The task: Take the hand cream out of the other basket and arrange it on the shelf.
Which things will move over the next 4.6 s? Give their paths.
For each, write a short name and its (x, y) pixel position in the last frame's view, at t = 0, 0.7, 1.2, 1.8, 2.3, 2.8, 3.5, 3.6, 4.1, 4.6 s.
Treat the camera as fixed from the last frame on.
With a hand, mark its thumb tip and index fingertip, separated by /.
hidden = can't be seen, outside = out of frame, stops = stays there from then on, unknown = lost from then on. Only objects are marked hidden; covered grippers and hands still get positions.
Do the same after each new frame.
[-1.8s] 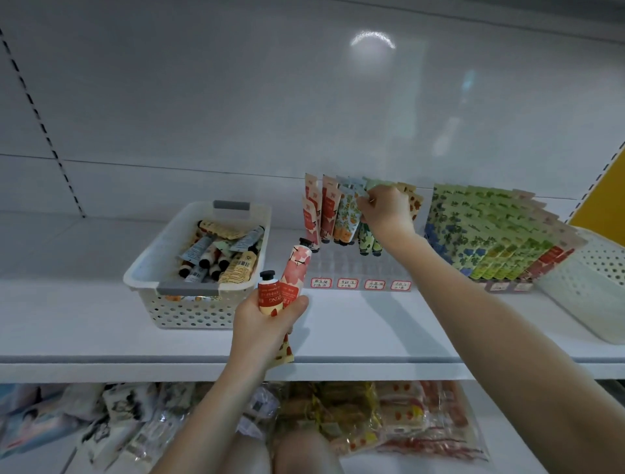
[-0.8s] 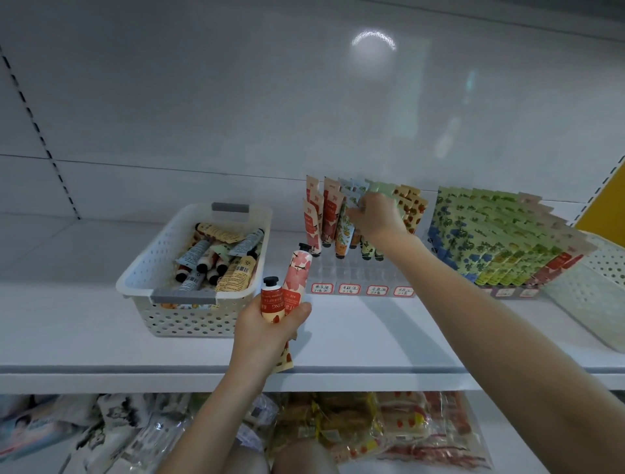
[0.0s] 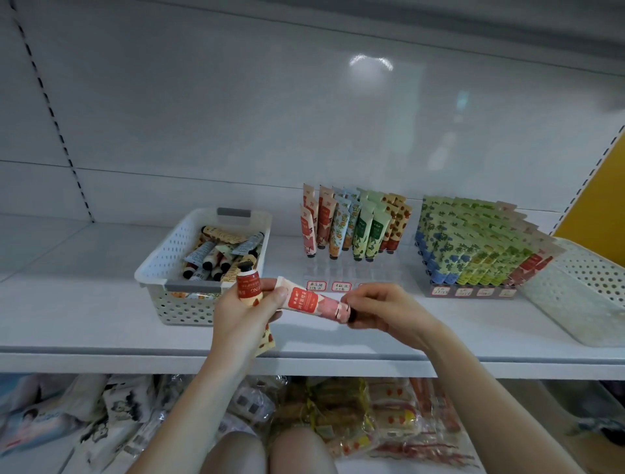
pink hand cream tube with red label: (314, 303) (355, 247) (327, 219) (324, 226) stops
yellow hand cream tube with red nut print: (254, 304) (282, 289) (286, 295) (280, 299) (280, 299) (280, 299) (279, 298) (282, 298) (288, 300) (281, 297)
left hand: (286, 289)/(279, 283) (309, 286)/(302, 280) (305, 281)/(295, 294) (297, 283)/(290, 298) (296, 284)/(289, 300) (296, 283)/(288, 298) (296, 282)/(288, 298) (298, 283)/(291, 299) (303, 284)/(297, 300) (298, 282)/(290, 298)
right hand: (345, 302)/(339, 303) (351, 255)/(360, 239) (341, 210)/(340, 218) (344, 210)/(336, 215) (333, 202)/(335, 207) (334, 206)/(335, 210) (334, 209)/(335, 215) (340, 210)/(336, 214) (332, 208)/(334, 213) (338, 218)/(335, 220)

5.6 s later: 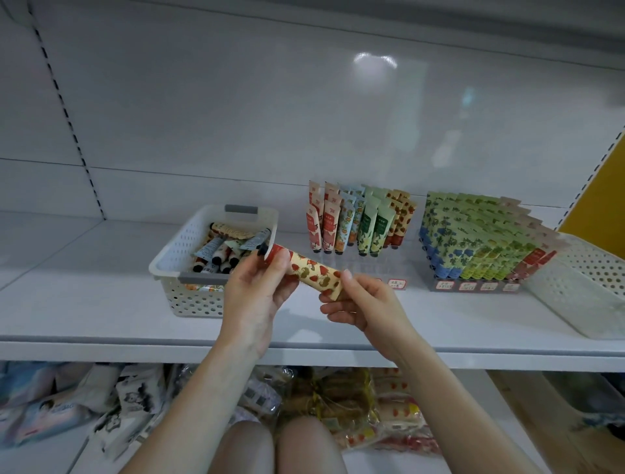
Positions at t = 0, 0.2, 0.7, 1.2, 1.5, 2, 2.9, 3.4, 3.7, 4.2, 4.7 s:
yellow hand cream tube with red nut print: (308, 271) (328, 275) (404, 263) (401, 223) (396, 228) stops
left hand: (288, 252)/(288, 253) (303, 274)/(298, 267) (360, 309)/(348, 292) (353, 311)/(339, 309) (352, 312)/(337, 316) (352, 313)/(337, 311) (352, 312)/(340, 305) (353, 311)/(342, 302) (353, 311)/(341, 304) stops
right hand: (340, 273)/(324, 285) (361, 267)/(355, 280) (425, 250)/(424, 250) (416, 201)/(413, 204) (404, 209)/(401, 212) (403, 208)/(404, 216) (409, 210)/(410, 220) (406, 210)/(408, 221) (404, 209)/(405, 218) (403, 215)/(405, 223) (406, 217)/(407, 223)

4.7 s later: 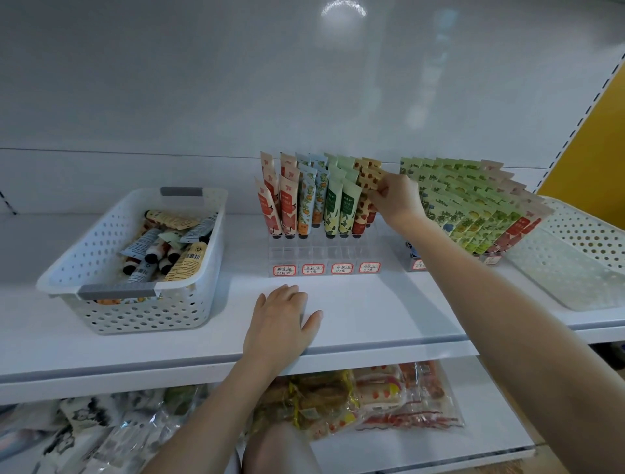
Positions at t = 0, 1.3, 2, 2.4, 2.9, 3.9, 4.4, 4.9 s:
light blue hand cream tube with orange print: (199, 229) (199, 229) (199, 229) (199, 229) (199, 229) (196, 193) (209, 164) (267, 281)
pink hand cream tube with red label: hidden hidden hidden hidden hidden (179, 222) (122, 167) (198, 227)
yellow hand cream tube with red nut print: (172, 220) (172, 220) (172, 220) (172, 220) (162, 229) (142, 248) (95, 183) (172, 248)
left hand: (320, 306)/(306, 302) (320, 305)/(308, 298) (314, 288)/(302, 264) (143, 227)/(136, 241) (181, 206)/(171, 220) (175, 233)/(155, 234) (145, 175)/(132, 160) (229, 235)/(224, 207)
right hand: (377, 190)/(379, 197) (371, 191)/(378, 183) (363, 208)/(366, 211) (212, 189)/(217, 200) (195, 198)/(198, 197) (186, 182)/(202, 186) (192, 147)/(199, 133) (250, 257)/(247, 256)

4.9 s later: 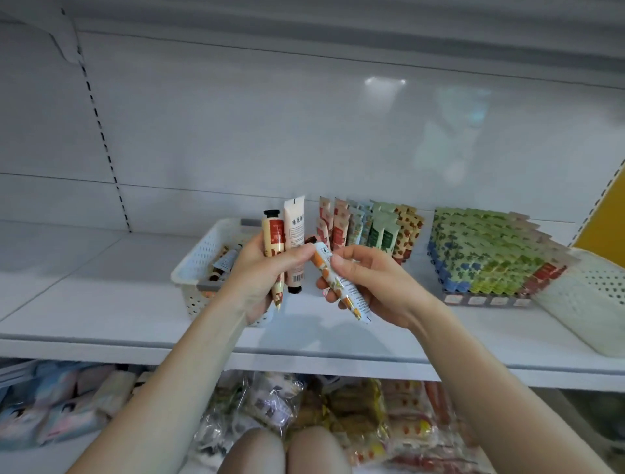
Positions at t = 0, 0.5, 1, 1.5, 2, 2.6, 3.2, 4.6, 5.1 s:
light blue hand cream tube with orange print: (338, 281) (354, 262) (391, 252) (369, 234) (364, 241) (363, 242) (361, 231) stops
pink hand cream tube with red label: (294, 243) (298, 260) (312, 278) (311, 277) (312, 277) (314, 281) (320, 271) (379, 275) (346, 241)
yellow hand cream tube with red nut print: (274, 256) (285, 266) (299, 287) (299, 284) (300, 285) (303, 287) (300, 280) (292, 286) (297, 308)
left hand: (315, 249)/(309, 233) (313, 253)/(304, 251) (327, 274)/(315, 269) (325, 271)/(315, 268) (325, 274)/(315, 273) (329, 275)/(319, 274) (324, 266)/(321, 257) (318, 266)/(309, 276) (298, 278)/(305, 285)
right hand: (329, 263)/(322, 265) (385, 255)/(361, 256) (401, 235)/(408, 251) (385, 213)/(386, 219) (377, 217)/(375, 223) (376, 220)/(373, 227) (366, 235)/(361, 243) (370, 279)/(379, 272) (347, 239)/(352, 244)

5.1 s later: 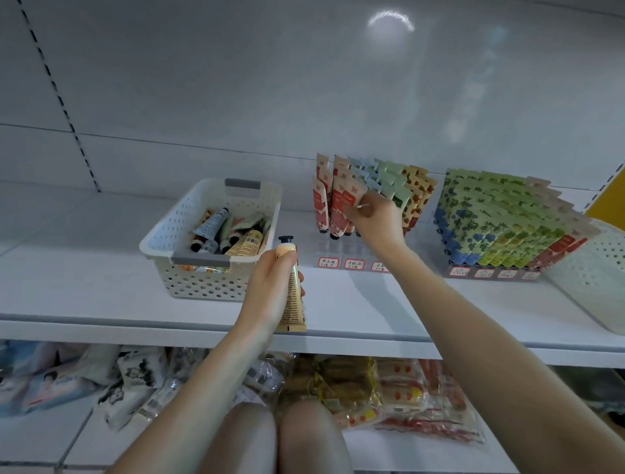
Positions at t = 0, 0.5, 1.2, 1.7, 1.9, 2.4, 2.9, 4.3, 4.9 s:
pink hand cream tube with red label: (346, 206) (323, 206) (325, 213) stops
yellow hand cream tube with red nut print: (290, 284) (288, 280) (288, 283) (286, 282) (286, 282) (285, 282) (284, 282) (370, 257) (449, 214)
left hand: (291, 250)/(299, 258) (290, 246)/(297, 253) (293, 249)/(299, 259) (292, 248)/(297, 257) (290, 248)/(296, 258) (291, 248)/(296, 258) (290, 247)/(295, 257) (356, 278)/(356, 257) (369, 301)/(356, 311)
right hand: (347, 204)/(352, 210) (328, 203)/(332, 211) (327, 208)/(331, 217) (325, 206)/(330, 218) (324, 206)/(328, 219) (325, 205)/(330, 217) (327, 209)/(332, 216) (382, 250)/(374, 251) (455, 207)/(462, 221)

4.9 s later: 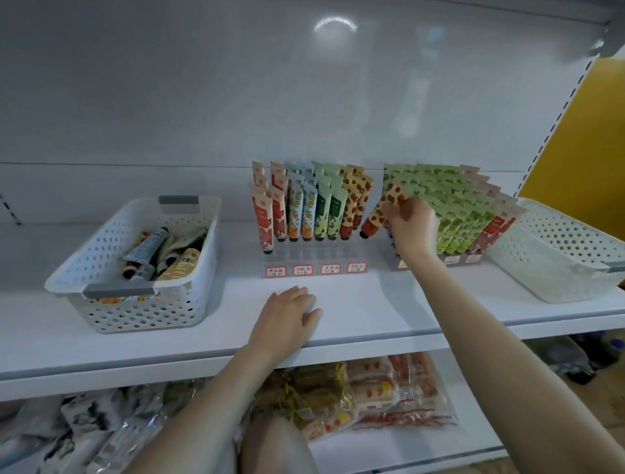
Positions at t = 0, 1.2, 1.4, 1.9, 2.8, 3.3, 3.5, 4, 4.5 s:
yellow hand cream tube with red nut print: (383, 210) (364, 211) stops
yellow hand cream tube with barcode: (181, 266) (181, 266) (181, 266) (181, 266) (181, 266) (181, 266) (181, 266) (186, 261) (190, 257)
left hand: (318, 306)/(306, 318) (318, 307)/(310, 311) (320, 306)/(312, 309) (321, 304)/(313, 302) (320, 305)/(313, 305) (318, 305)/(312, 302) (323, 295)/(318, 286) (178, 232)/(160, 250) (201, 269)/(177, 249)
right hand: (389, 202)/(396, 216) (369, 205)/(373, 207) (367, 205)/(374, 208) (371, 207)/(376, 211) (362, 211)/(371, 206) (366, 219)/(376, 212) (370, 220)/(379, 213) (255, 193)/(258, 201) (172, 209)/(166, 212)

